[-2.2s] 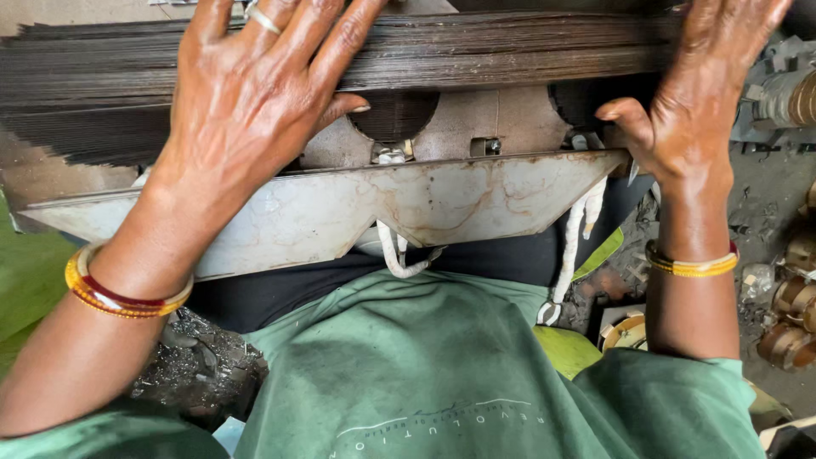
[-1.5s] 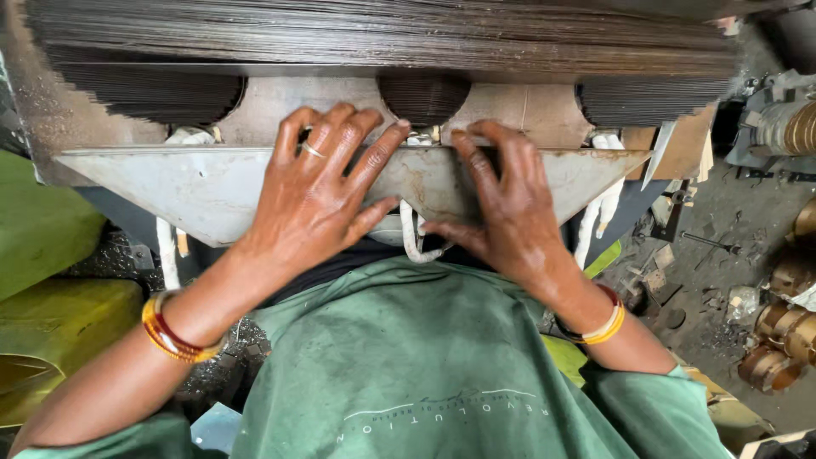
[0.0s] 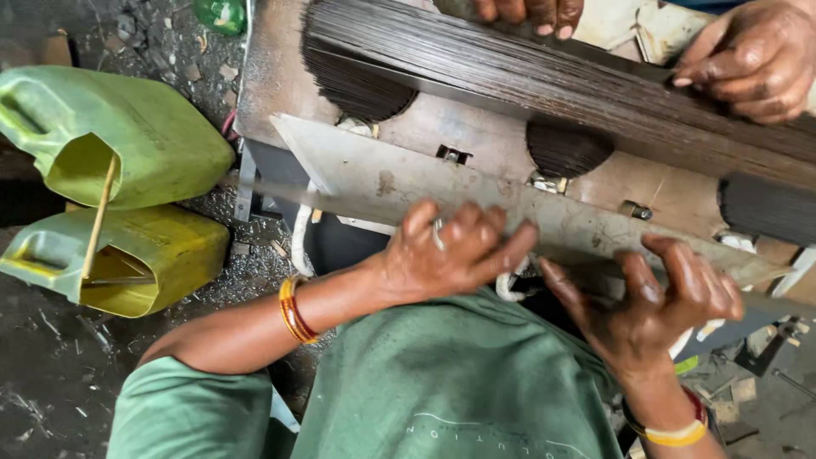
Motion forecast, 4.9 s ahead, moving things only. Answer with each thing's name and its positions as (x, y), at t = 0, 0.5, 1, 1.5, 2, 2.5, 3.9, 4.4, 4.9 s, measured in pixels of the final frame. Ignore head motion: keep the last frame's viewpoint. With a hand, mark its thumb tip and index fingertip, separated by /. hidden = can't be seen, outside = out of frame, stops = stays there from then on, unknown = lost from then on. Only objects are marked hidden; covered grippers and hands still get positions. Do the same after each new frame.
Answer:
notched steel lamination sheet: (523, 251) (486, 204) (492, 173) (535, 118) (552, 120) (534, 190) hidden (546, 119) (543, 110)
left hand: (502, 245)/(529, 215) (368, 191)/(374, 178) (308, 133)/(317, 101) (382, 142)/(379, 62) (350, 89)/(358, 79) (302, 145)/(345, 132) (379, 153)/(365, 105) (310, 47)/(266, 25) (315, 30)/(315, 38)
right hand: (555, 267)/(623, 256) (622, 259)/(631, 258) (636, 242)/(659, 237) (661, 209)/(721, 168) (649, 193)/(765, 138) (754, 229)/(748, 212) (683, 224)/(806, 182) (709, 219)/outside (713, 223)/outside

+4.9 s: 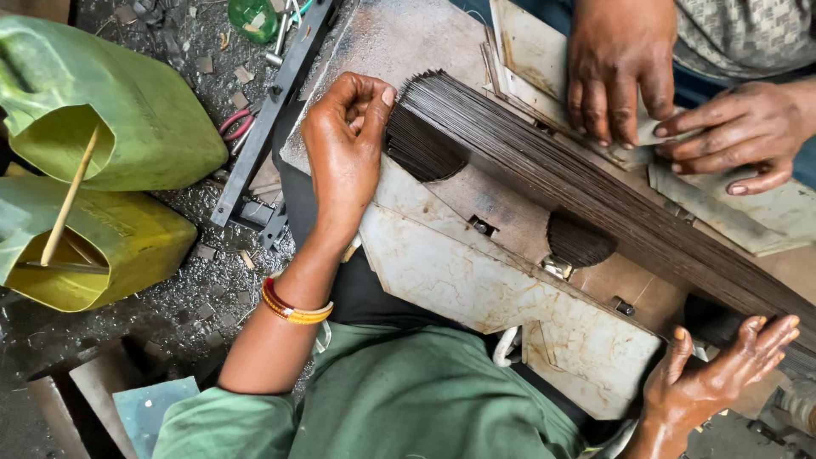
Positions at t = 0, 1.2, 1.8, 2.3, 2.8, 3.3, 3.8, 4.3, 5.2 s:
notched steel lamination sheet: (523, 300) (515, 295) (513, 288) (534, 306) (604, 250) (631, 255) (611, 237) (609, 236) hidden
left hand: (387, 89)/(384, 95) (469, 334)/(526, 259) (457, 322)/(519, 251) (456, 265)/(495, 258) (584, 236)/(632, 234) (605, 238)/(645, 238) (573, 220)/(581, 223) (569, 217)/(610, 192) (463, 330)/(543, 265)
right hand: (678, 327)/(760, 314) (544, 351)/(618, 305) (542, 344)/(609, 299) (665, 390)/(678, 367) unknown

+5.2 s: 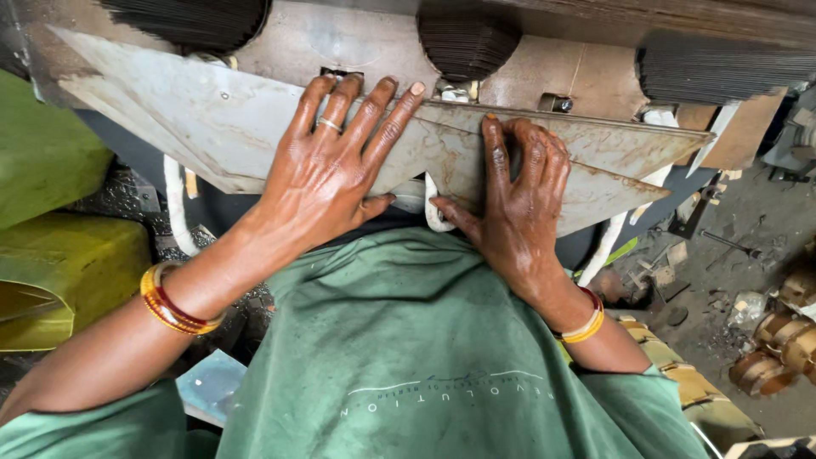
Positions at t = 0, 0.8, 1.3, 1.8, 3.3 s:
notched steel lamination sheet: (425, 147) (429, 144) (356, 18) (386, 4) (468, 13)
left hand: (391, 212)/(428, 93) (365, 153)/(393, 142) outside outside (333, 13)/outside
right hand: (439, 204)/(489, 123) (569, 167)/(581, 161) (560, 118)/(570, 109) (558, 82)/(572, 67) (570, 84)/outside

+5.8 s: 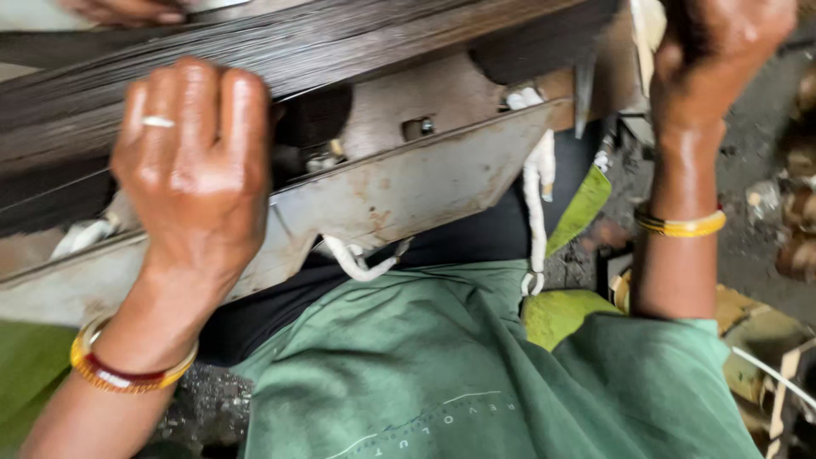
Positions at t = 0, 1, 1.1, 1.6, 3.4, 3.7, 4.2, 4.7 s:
notched steel lamination sheet: (300, 96) (281, 97) hidden hidden hidden hidden hidden hidden
notched steel lamination sheet: (319, 207) (319, 207) (319, 207) (312, 202) (187, 124) (241, 111) (263, 109) (295, 98)
left hand: (236, 115)/(238, 118) (243, 128)/(216, 30) (258, 147)/(241, 53) (310, 269)/(253, 180) outside outside (164, 183)/(88, 139) (241, 125)/(230, 118)
right hand: (671, 23)/outside (444, 81)/outside (438, 75)/outside (362, 239)/(341, 157) (390, 100)/(400, 73) (383, 96)/(396, 75) (400, 87)/(410, 63) (400, 75)/(411, 69)

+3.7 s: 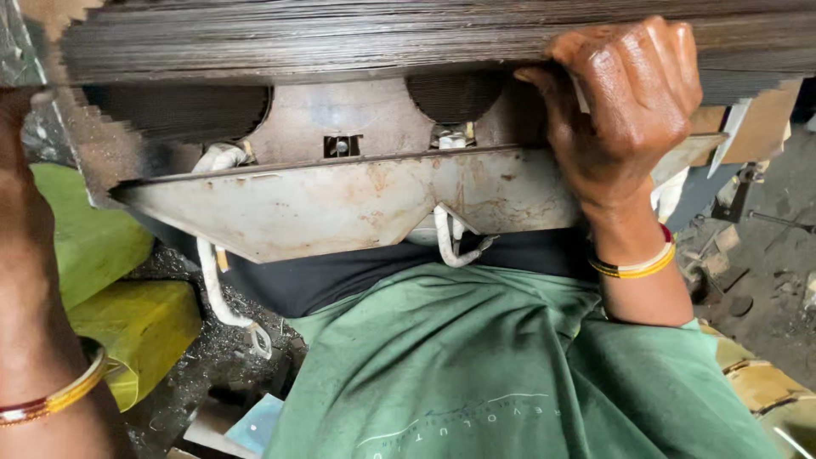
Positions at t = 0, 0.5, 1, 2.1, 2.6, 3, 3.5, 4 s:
notched steel lamination sheet: (408, 73) (435, 75) (459, 72) (456, 65) stops
left hand: (81, 137)/(59, 120) (326, 124)/(293, 66) (403, 86)/(406, 77) (397, 85)/(392, 81) (389, 78)/(390, 74) (359, 79)/(361, 77) (336, 76)/outside (344, 88)/outside
right hand: (547, 90)/(577, 71) (557, 85)/(585, 63) (555, 73)/(578, 69) (561, 63)/(573, 69) (551, 63)/(570, 68) (530, 63)/(556, 64) (549, 85)/(602, 8) (563, 90)/outside

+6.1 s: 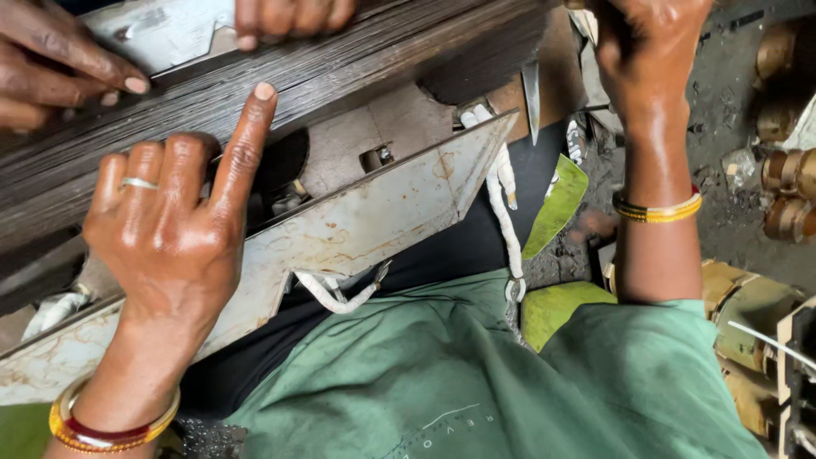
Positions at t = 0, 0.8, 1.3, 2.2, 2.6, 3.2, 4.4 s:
notched steel lamination sheet: (281, 131) (244, 149) (239, 151) hidden hidden hidden hidden
notched steel lamination sheet: (291, 245) (291, 245) (291, 245) (292, 247) (263, 259) (163, 188) (250, 146)
left hand: (215, 160)/(247, 110) (198, 159)/(170, 115) (227, 198)/(184, 98) (278, 269)/(257, 258) (79, 348)/(75, 353) outside (200, 171)/(194, 183)

